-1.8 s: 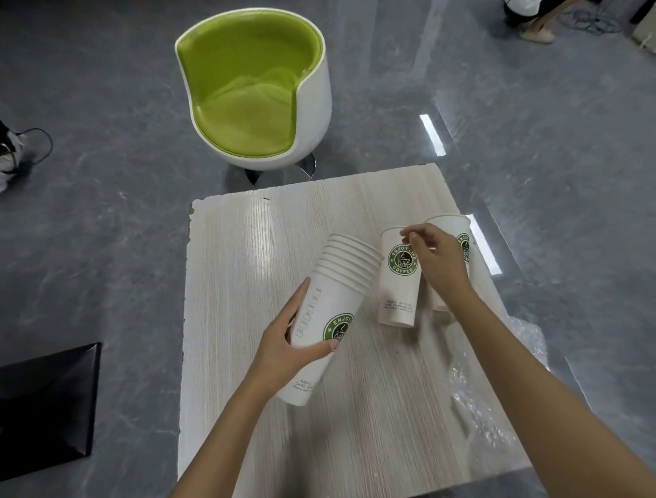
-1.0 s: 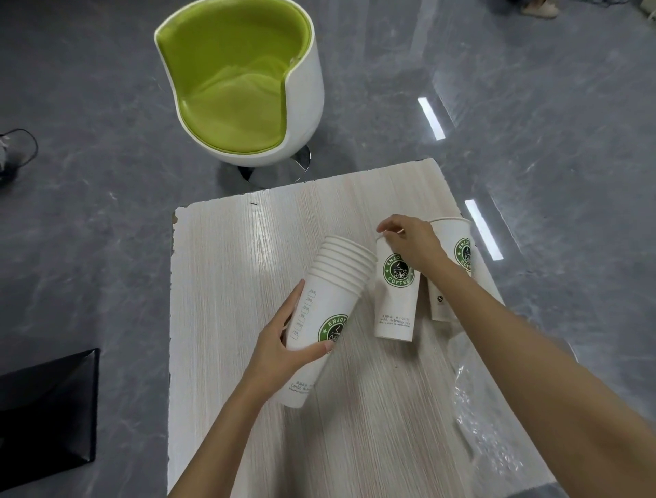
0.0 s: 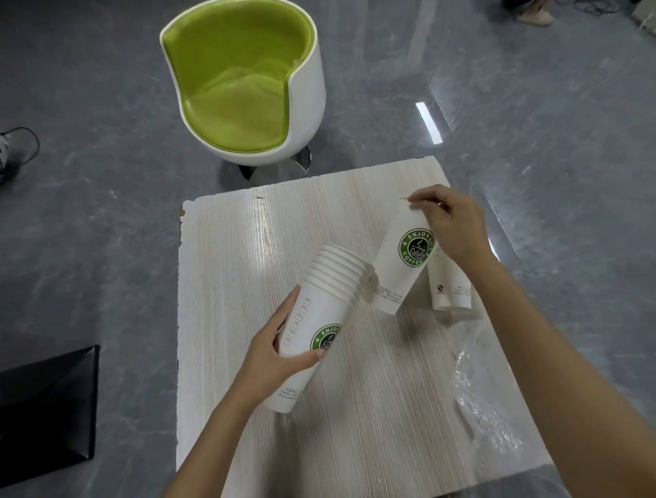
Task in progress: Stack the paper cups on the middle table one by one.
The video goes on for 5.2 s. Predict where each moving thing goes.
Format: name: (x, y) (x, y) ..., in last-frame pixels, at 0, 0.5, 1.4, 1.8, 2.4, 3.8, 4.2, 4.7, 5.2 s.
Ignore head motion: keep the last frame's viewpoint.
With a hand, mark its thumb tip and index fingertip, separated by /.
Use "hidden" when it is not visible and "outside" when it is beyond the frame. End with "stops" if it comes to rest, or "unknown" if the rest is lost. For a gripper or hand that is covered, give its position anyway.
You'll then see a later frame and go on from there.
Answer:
stack of white paper cups: (316, 324) (321, 342) (336, 357) (347, 359) (370, 341) (365, 305) (357, 311) (352, 329) (359, 336)
white paper cup with green logo: (404, 258) (426, 233) (381, 278) (390, 280) (412, 267) hidden hidden hidden hidden
white paper cup with green logo: (449, 267) (449, 267) (449, 267) (449, 267) (449, 267) (449, 262) (452, 240) (443, 221) (409, 258)
left hand: (327, 356)/(301, 288) (331, 378)/(310, 301) (348, 398)/(330, 311) (360, 400)/(341, 313) (384, 377)/(363, 295) (375, 334)/(349, 270) (365, 343)/(342, 275) (361, 366)/(344, 291) (368, 377)/(352, 296)
right hand: (422, 202)/(409, 200) (472, 184)/(460, 172) (392, 268)/(378, 264) (404, 275)/(389, 271) (425, 257)/(410, 253) (452, 212)/(438, 212) (476, 193)/(464, 187) (487, 181)/(474, 170) (430, 248)/(416, 244)

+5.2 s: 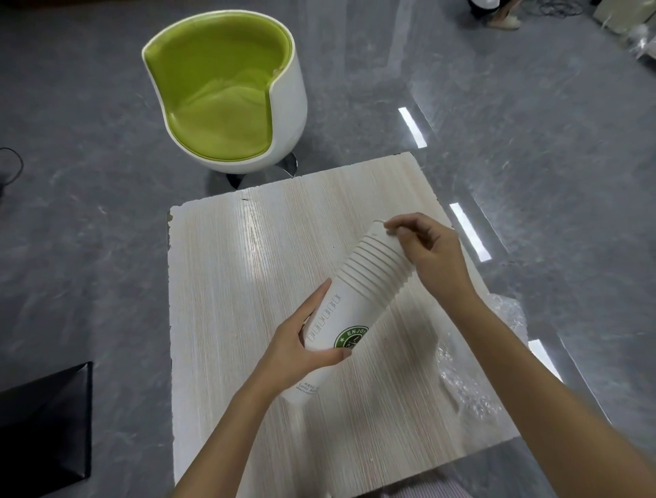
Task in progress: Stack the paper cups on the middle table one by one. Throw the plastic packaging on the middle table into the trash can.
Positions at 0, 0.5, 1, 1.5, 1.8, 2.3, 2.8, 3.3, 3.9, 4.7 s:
stack of white paper cups: (341, 316) (340, 323) (329, 319) (263, 286) (224, 261) (200, 220) (198, 208) (195, 210) stops
white paper cup with green logo: (383, 240) (377, 253) hidden hidden hidden hidden hidden hidden hidden hidden
left hand: (352, 354)/(333, 281) (352, 366)/(331, 287) (338, 363)/(314, 290) (278, 318)/(240, 269) (232, 288)/(198, 249) (213, 251)/(174, 216) (207, 237)/(171, 206) (201, 233)/(169, 206) (179, 262)/(179, 250) (280, 317)/(292, 314)
right hand: (402, 229)/(388, 226) (386, 249)/(374, 244) (356, 243)/(352, 223) (241, 279)/(265, 228) (201, 256)/(217, 202) (178, 234)/(188, 178) (179, 224)/(183, 169) (176, 230)/(188, 179) (230, 225)/(226, 216) (355, 309)/(343, 309)

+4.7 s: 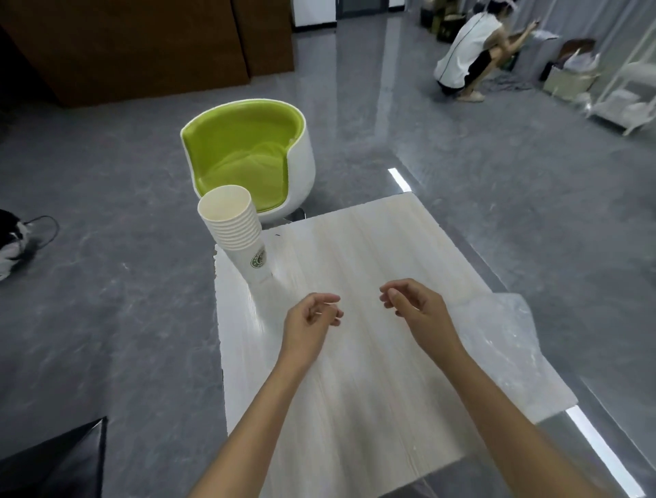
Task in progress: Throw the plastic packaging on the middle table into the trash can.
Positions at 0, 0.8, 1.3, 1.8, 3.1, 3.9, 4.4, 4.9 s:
clear plastic packaging: (498, 347) (498, 347) (481, 351) (483, 339) outside hidden hidden hidden
left hand: (329, 308)/(340, 303) (475, 329)/(472, 317) (475, 338)/(453, 322) (477, 323)/(468, 307) outside unknown
right hand: (391, 292)/(382, 292) (582, 333)/(575, 329) (577, 332)/(570, 327) (592, 345)/(585, 338) unknown

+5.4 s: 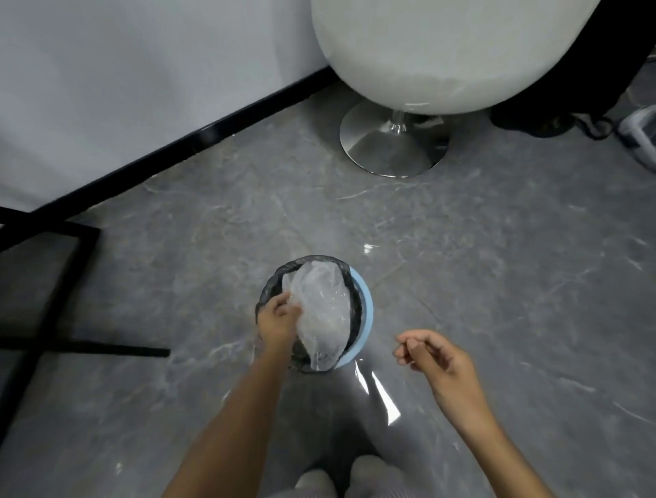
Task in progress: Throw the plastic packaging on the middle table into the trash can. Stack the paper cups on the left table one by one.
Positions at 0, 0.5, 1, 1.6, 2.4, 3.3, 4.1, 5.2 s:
left hand: (297, 310)/(289, 299) (309, 313)/(299, 305) (283, 280)/(289, 280) unknown
right hand: (408, 344)/(396, 344) (421, 333)/(409, 332) (459, 320)/(440, 318) unknown

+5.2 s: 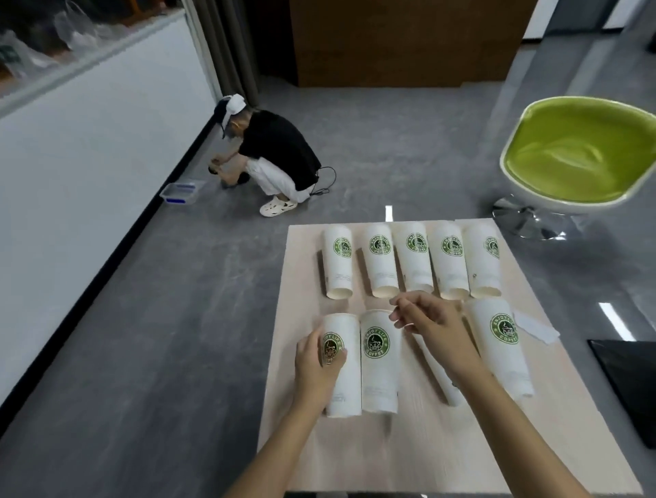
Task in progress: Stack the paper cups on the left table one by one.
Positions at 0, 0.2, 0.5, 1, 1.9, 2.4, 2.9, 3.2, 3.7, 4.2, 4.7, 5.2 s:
white paper cup with green logo: (341, 365) (343, 363) (345, 364) (337, 360) (315, 347) (309, 351) (328, 345) (339, 340) (345, 337) (354, 337) (366, 337) (365, 337)
white paper cup with green logo: (380, 360) (380, 360) (380, 360) (380, 360) (358, 362) (380, 333) (382, 268) (367, 285) (362, 285) hidden hidden hidden
left hand: (342, 353)/(327, 329) (359, 368)/(326, 332) (363, 364)/(323, 325) (353, 368)/(317, 322) (330, 357)/(295, 306) (321, 369)/(292, 311) (334, 374)/(320, 310) (347, 364)/(331, 300) (358, 358)/(343, 295) (364, 357)/(344, 299) (378, 356)/(355, 300) (377, 354)/(356, 299)
right hand: (401, 302)/(390, 306) (407, 306)/(397, 310) (410, 305)/(403, 310) (401, 298)/(395, 304) (360, 319)/(351, 312) (397, 288)/(379, 284) (419, 237)/(405, 232) (382, 271)/(368, 268) (368, 286)/(360, 285) (398, 281)/(389, 275) (423, 291)/(416, 289) (412, 317)/(407, 318)

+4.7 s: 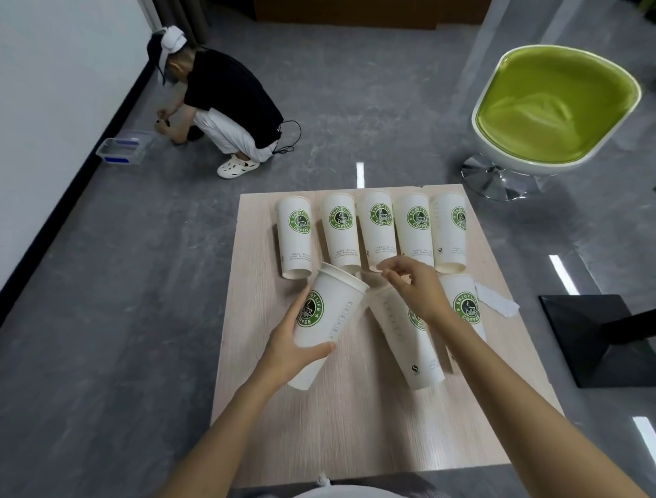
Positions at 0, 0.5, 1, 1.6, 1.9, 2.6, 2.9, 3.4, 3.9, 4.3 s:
white paper cup with green logo: (323, 325) (322, 324) (318, 323) (304, 328) (297, 330) (304, 335) (305, 346) (321, 349) (347, 335) (362, 325)
white paper cup with green logo: (407, 335) (410, 334) (396, 320) (390, 258) (366, 252) (321, 283) (322, 302) hidden hidden hidden
left hand: (334, 347)/(310, 286) (333, 344)/(311, 285) (329, 344)/(306, 285) (311, 356)/(294, 290) (302, 359)/(290, 291) (313, 362)/(300, 292) (314, 372)/(304, 301) (329, 376)/(317, 306) (355, 360)/(337, 296) (373, 347)/(350, 286)
right hand: (385, 273)/(377, 272) (373, 299)/(368, 301) (397, 279)/(377, 278) (423, 219)/(409, 211) (419, 214)/(407, 206) (341, 274)/(329, 270) (342, 287)/(330, 283) (391, 282)/(379, 277) (449, 275)/(441, 275) (445, 274)/(438, 275)

